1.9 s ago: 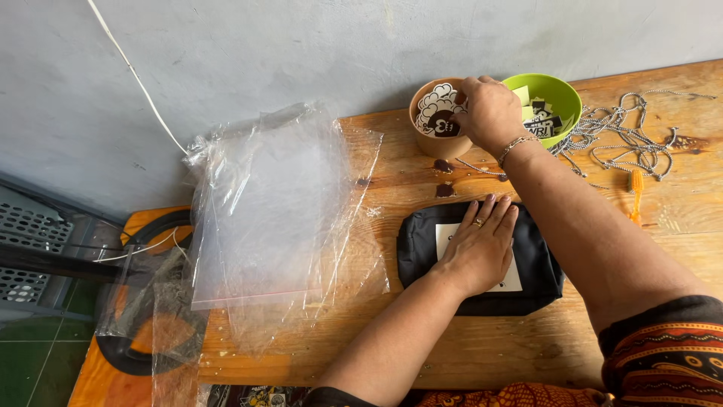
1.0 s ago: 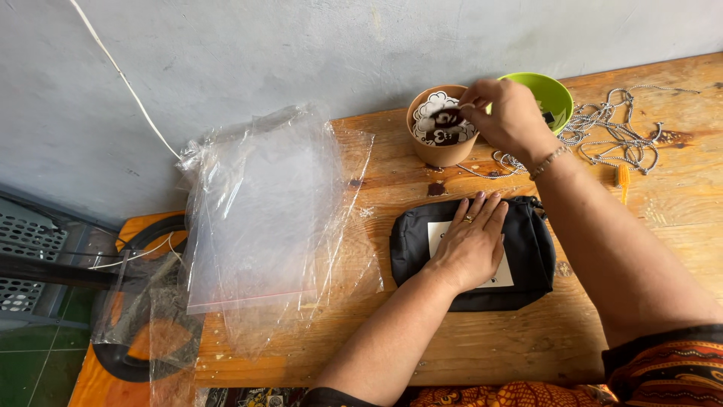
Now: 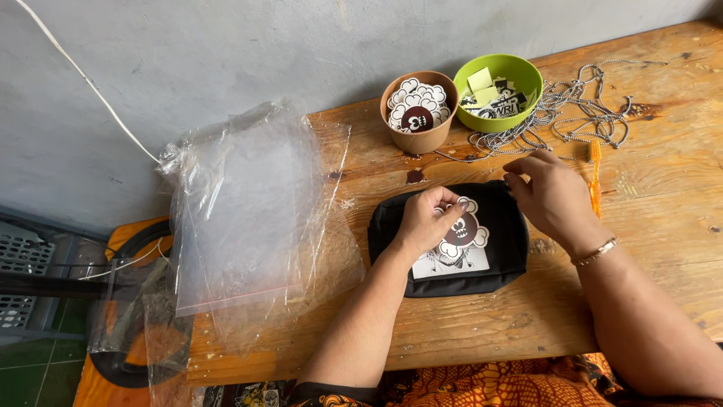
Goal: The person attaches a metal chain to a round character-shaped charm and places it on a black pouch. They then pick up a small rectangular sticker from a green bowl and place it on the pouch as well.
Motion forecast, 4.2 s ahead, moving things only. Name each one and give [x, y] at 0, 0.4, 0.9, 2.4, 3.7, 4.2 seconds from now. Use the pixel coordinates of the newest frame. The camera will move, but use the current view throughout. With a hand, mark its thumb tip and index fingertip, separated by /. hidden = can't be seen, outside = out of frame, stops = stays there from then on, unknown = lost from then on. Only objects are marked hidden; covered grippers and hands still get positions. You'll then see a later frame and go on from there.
skull and crossbones charm: [460, 227] [463, 227] [463, 225] [466, 212] [452, 200] [461, 201]
short metal ball chain: [456, 158] [456, 158] [449, 154] [460, 187] [454, 188] [453, 186]
left hand: [467, 209]/[465, 205] [467, 204]/[465, 203] [464, 203]/[465, 201] [457, 199]/[457, 179] [454, 196]/[449, 172] [459, 198]/[453, 171]
right hand: [507, 177]/[510, 171] [495, 171]/[496, 168] [458, 155]/[463, 151] [467, 194]/[464, 194] [461, 184]/[468, 186] [465, 185]/[463, 180]

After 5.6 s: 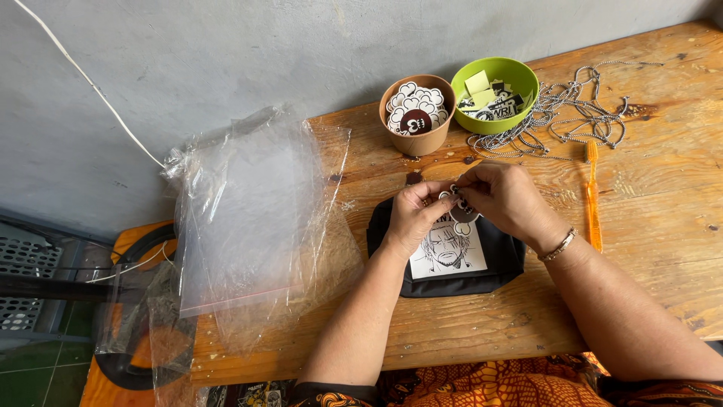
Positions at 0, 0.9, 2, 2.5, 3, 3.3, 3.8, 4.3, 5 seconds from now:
skull and crossbones charm: [462, 209] [450, 202] [456, 211] [460, 215] [458, 213] [458, 214] [459, 212] [449, 202] [448, 201]
left hand: [462, 198]/[457, 183] [455, 196]/[454, 187] [441, 187]/[445, 190] [454, 191]/[455, 190] [453, 193]/[456, 194] [451, 192]/[456, 194] [441, 175]/[447, 177] [438, 180]/[439, 183] [438, 184]/[428, 169]
right hand: [465, 192]/[462, 187] [458, 192]/[469, 193] [457, 196]/[453, 188] [454, 199]/[453, 190] [450, 202]/[450, 193] [454, 203]/[453, 194] [455, 199]/[454, 191] [451, 203]/[448, 195] [470, 194]/[465, 191]

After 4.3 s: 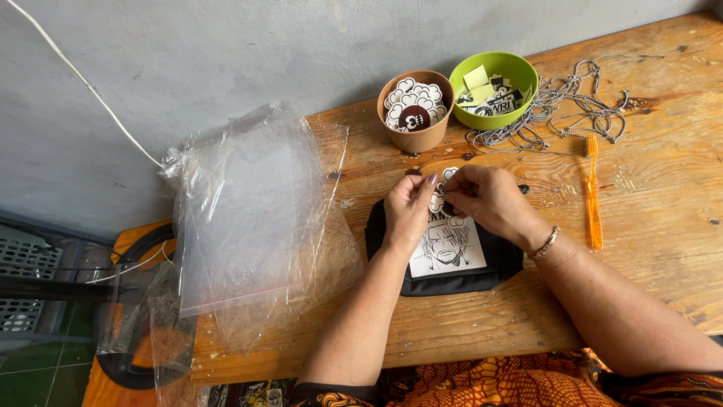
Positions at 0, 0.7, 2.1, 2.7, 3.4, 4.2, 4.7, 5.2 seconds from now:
skull and crossbones charm: [447, 199] [447, 198] [459, 215] [454, 209] [454, 219] [553, 258] [491, 246] [491, 247]
short metal ball chain: [439, 190] [438, 184] [446, 184] [443, 182] [445, 187] [515, 206] [472, 193] [478, 190]
left hand: [436, 177]/[438, 180] [437, 181]/[427, 166] [442, 182]/[446, 177] [437, 174]/[446, 169] [438, 180]/[445, 171] [475, 217]/[450, 182] [454, 194]/[450, 191] [480, 177]/[478, 170]
right hand: [450, 200]/[447, 192] [468, 190]/[464, 187] [449, 191]/[446, 184] [448, 188]/[451, 185] [438, 192]/[440, 199] [516, 208]/[522, 220] [473, 200]/[472, 206] [477, 200]/[475, 205]

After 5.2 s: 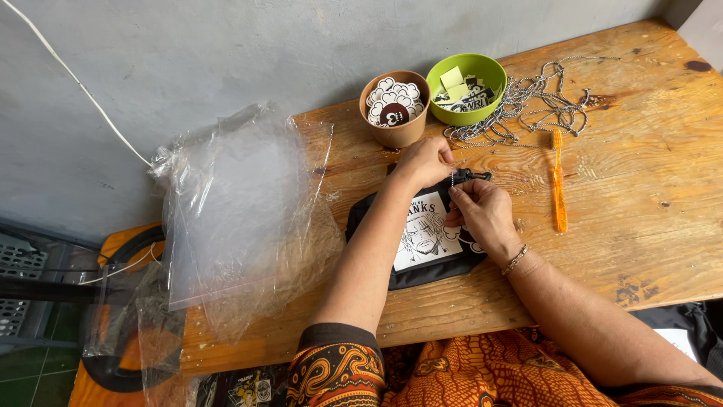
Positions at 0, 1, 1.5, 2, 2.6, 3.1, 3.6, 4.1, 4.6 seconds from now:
skull and crossbones charm: [465, 234] [466, 234] [466, 235] [466, 235] [477, 226] [467, 213] [458, 203] stops
short metal ball chain: [453, 181] [453, 186] [458, 185] [454, 187] [462, 176] [455, 166] stops
black pouch with white printed patch: [421, 231] [422, 231] [423, 232] [423, 232] [428, 225] [431, 224] stops
left hand: [454, 168]/[453, 163] [454, 175]/[456, 176] [459, 180]/[457, 185] [449, 180]/[452, 181] [460, 163]/[465, 158] [454, 159]/[457, 153] stops
right hand: [452, 190]/[450, 195] [452, 190]/[451, 198] [454, 190]/[451, 196] [454, 191]/[451, 197] [464, 181]/[461, 184] [456, 173]/[456, 176] [461, 162]/[457, 159] [467, 155]/[461, 155] [462, 156]/[462, 158]

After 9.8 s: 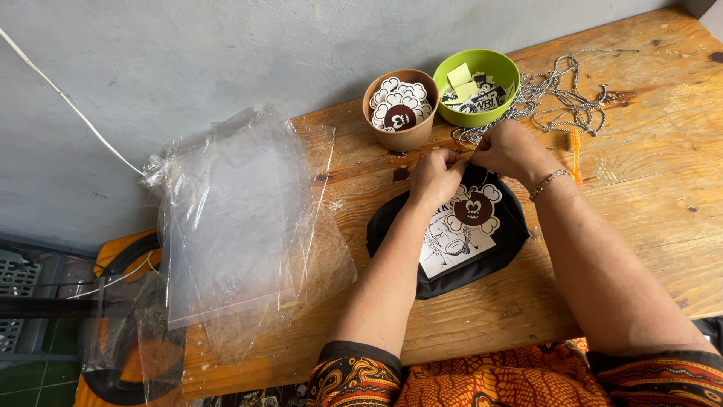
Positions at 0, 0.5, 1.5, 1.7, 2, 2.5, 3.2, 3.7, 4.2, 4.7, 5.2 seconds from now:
short metal ball chain: [478, 173] [477, 172] [477, 174] [476, 173] [469, 166] [462, 167] stops
left hand: [463, 163]/[465, 164] [463, 164]/[466, 163] [465, 165]/[467, 164] [465, 165]/[467, 162] [465, 164]/[467, 153] [463, 166]/[461, 152] [458, 166]/[451, 149] [462, 172]/[465, 165] [460, 171]/[463, 167] stops

